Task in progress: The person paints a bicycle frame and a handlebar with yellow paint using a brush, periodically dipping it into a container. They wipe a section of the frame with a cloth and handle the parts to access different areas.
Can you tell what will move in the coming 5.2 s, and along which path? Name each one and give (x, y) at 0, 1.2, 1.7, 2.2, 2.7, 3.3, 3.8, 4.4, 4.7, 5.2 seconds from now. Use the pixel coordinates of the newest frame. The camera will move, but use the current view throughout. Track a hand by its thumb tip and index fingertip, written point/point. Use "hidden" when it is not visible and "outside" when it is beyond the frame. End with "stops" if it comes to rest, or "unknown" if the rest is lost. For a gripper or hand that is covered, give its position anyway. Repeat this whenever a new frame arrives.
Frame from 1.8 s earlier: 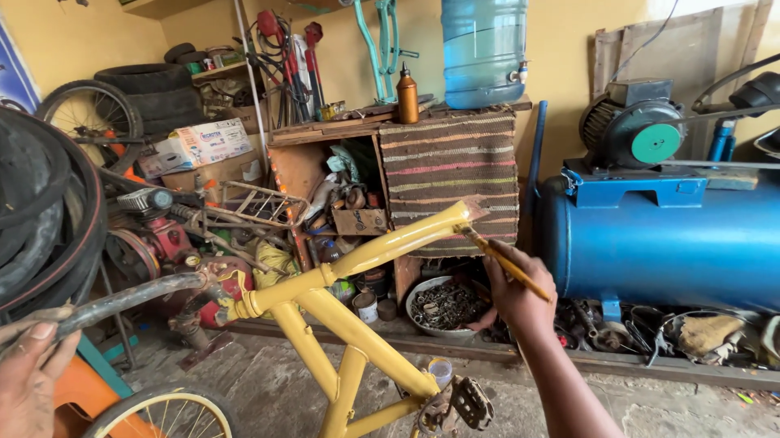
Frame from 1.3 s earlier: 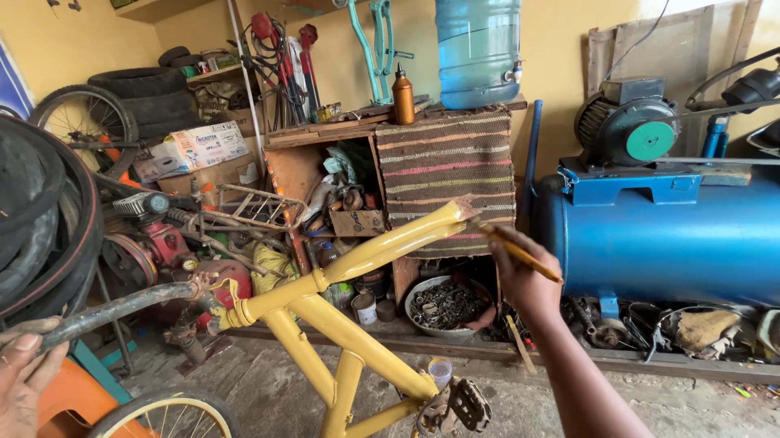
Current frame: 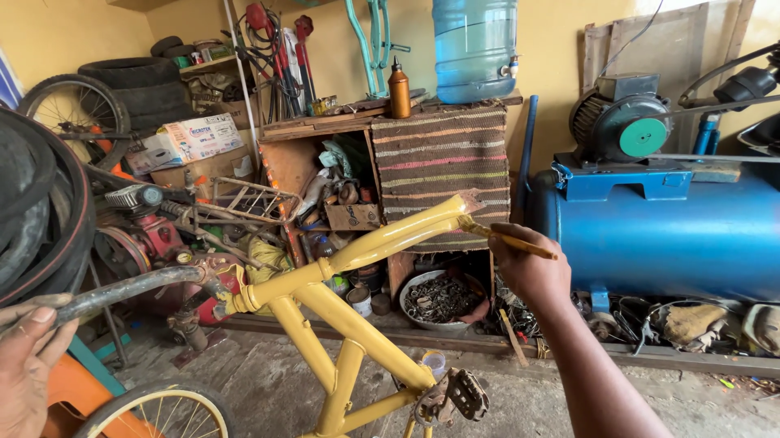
yellow bicycle frame with fork and handlebar: (357, 331) (361, 326) (368, 323) (373, 332) (375, 324) (403, 325) (398, 332) (372, 334) (372, 338) (361, 326)
long wooden paintbrush: (509, 240) (514, 263) (479, 279) (492, 306) (511, 303) (502, 417) outside outside outside outside
left hand: (42, 312)/(48, 319) (64, 302)/(61, 297) (118, 301)/(115, 291) (115, 292)/(111, 285) (132, 302)/(128, 286) (209, 356)/(189, 306) (210, 410)/(183, 356) (144, 434)/(132, 390) outside/(117, 395) (126, 434)/outside
right hand: (495, 232)/(497, 226) (484, 251)/(489, 243) (438, 273)/(437, 277) (467, 290)/(462, 286) (475, 297)/(474, 289) outside/(483, 436) outside outside (508, 390)/(506, 400) (460, 390)/(466, 393)

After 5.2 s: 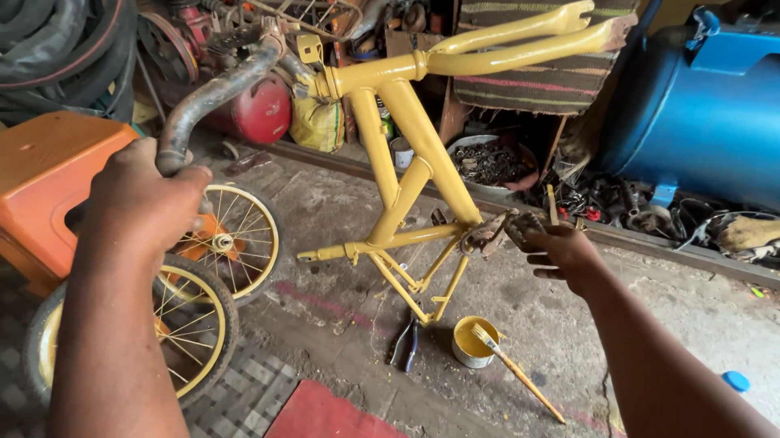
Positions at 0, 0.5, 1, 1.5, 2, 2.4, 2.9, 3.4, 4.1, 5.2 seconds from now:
yellow bicycle frame with fork and handlebar: (429, 152) (409, 160) (448, 124) (451, 177) (437, 181) (438, 134) (538, 213) stops
long wooden paintbrush: (517, 371) (517, 371) (517, 371) (517, 371) (517, 371) (517, 371) (517, 371) (515, 380) (537, 363) (616, 292)
open can of yellow paint: (475, 342) (475, 342) (475, 342) (475, 342) (475, 342) (475, 342) (475, 342) (475, 342) (480, 332) (466, 225)
left hand: (203, 171)/(182, 175) (185, 194)/(176, 212) (244, 245)/(233, 257) (348, 312)/(344, 322) (372, 294)/(362, 285) (395, 304)/(389, 306) (467, 282)/(458, 263) (471, 355)/(450, 311) (495, 348)/(462, 309) (502, 290)/(385, 163)
right hand: (523, 234)/(525, 241) (509, 216)/(497, 226) (614, 153)/(600, 154) (630, 171)/(615, 170) (562, 192)/(552, 195) (563, 193)/(544, 209) (523, 345)/(535, 341) (533, 407)/(532, 383) (543, 365)/(530, 363) (591, 314)/(591, 264)

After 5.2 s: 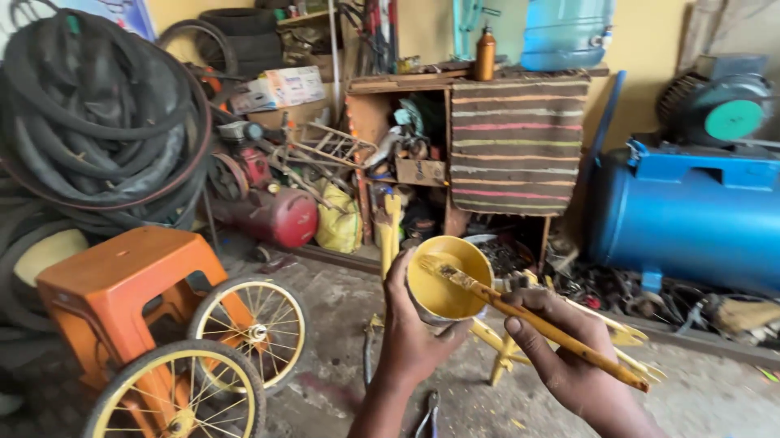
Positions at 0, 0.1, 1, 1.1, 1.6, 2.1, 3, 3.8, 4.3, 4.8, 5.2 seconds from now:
long wooden paintbrush: (536, 322) (531, 320) (500, 314) (511, 314) (524, 319) (533, 322) (544, 315) (762, 312) (677, 344) (630, 280) (599, 265)
open can of yellow paint: (447, 281) (451, 274) (426, 286) (427, 288) (431, 296) (433, 296) (435, 299) (504, 286) (527, 278) (513, 263) (511, 266)
left hand: (470, 319)/(407, 251) (466, 319)/(402, 243) (385, 271)/(413, 255) (386, 272)/(411, 254) (385, 271)/(417, 257) (390, 268)/(423, 254) (394, 273)/(425, 260) (466, 264)/(491, 259) (492, 257)/(509, 258) (470, 250)/(490, 248) (468, 250)/(483, 248)
right hand: (510, 325)/(512, 302) (500, 315)/(501, 297) (475, 307)/(469, 285) (481, 304)/(476, 282) (482, 322)/(474, 302) (496, 327)/(485, 308) (496, 314)/(487, 299) (735, 290)/(728, 293) (668, 336)/(665, 333) (617, 271)/(620, 273) (585, 263)/(591, 259)

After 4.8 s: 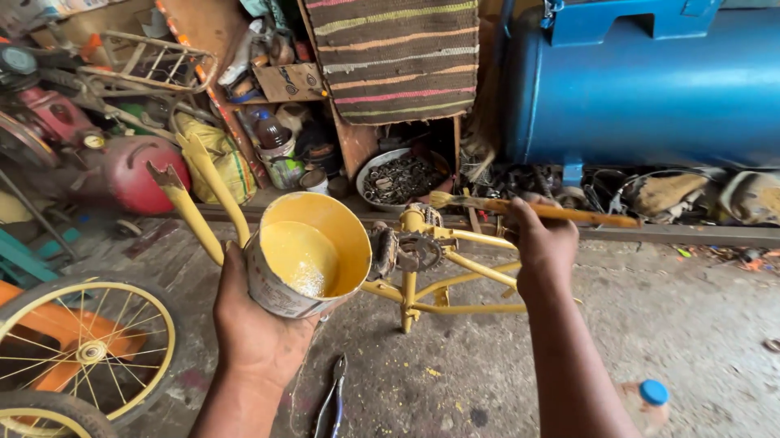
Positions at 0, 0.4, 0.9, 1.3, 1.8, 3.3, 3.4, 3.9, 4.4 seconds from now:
long wooden paintbrush: (534, 209) (493, 193) (496, 194) (505, 182) (504, 189) (582, 260) (566, 275) (466, 364) (479, 297)
open can of yellow paint: (308, 254) (304, 262) (301, 260) (297, 260) (300, 257) (300, 257) (289, 262) (259, 285) (261, 282)
left hand: (225, 246)/(287, 221) (219, 247)/(276, 224) (216, 244)/(274, 220) (210, 248)/(270, 225) (212, 243)/(272, 221) (198, 246)/(267, 212) (185, 252)/(257, 214) (153, 282)/(224, 247) (172, 274)/(228, 246)
right hand: (514, 202)/(519, 202) (471, 197)/(478, 189) (465, 200)/(472, 191) (474, 192)/(488, 183) (484, 198)/(494, 184) (556, 254)/(563, 253) (542, 271)/(543, 273) (462, 358)/(462, 352) (466, 291)/(468, 286)

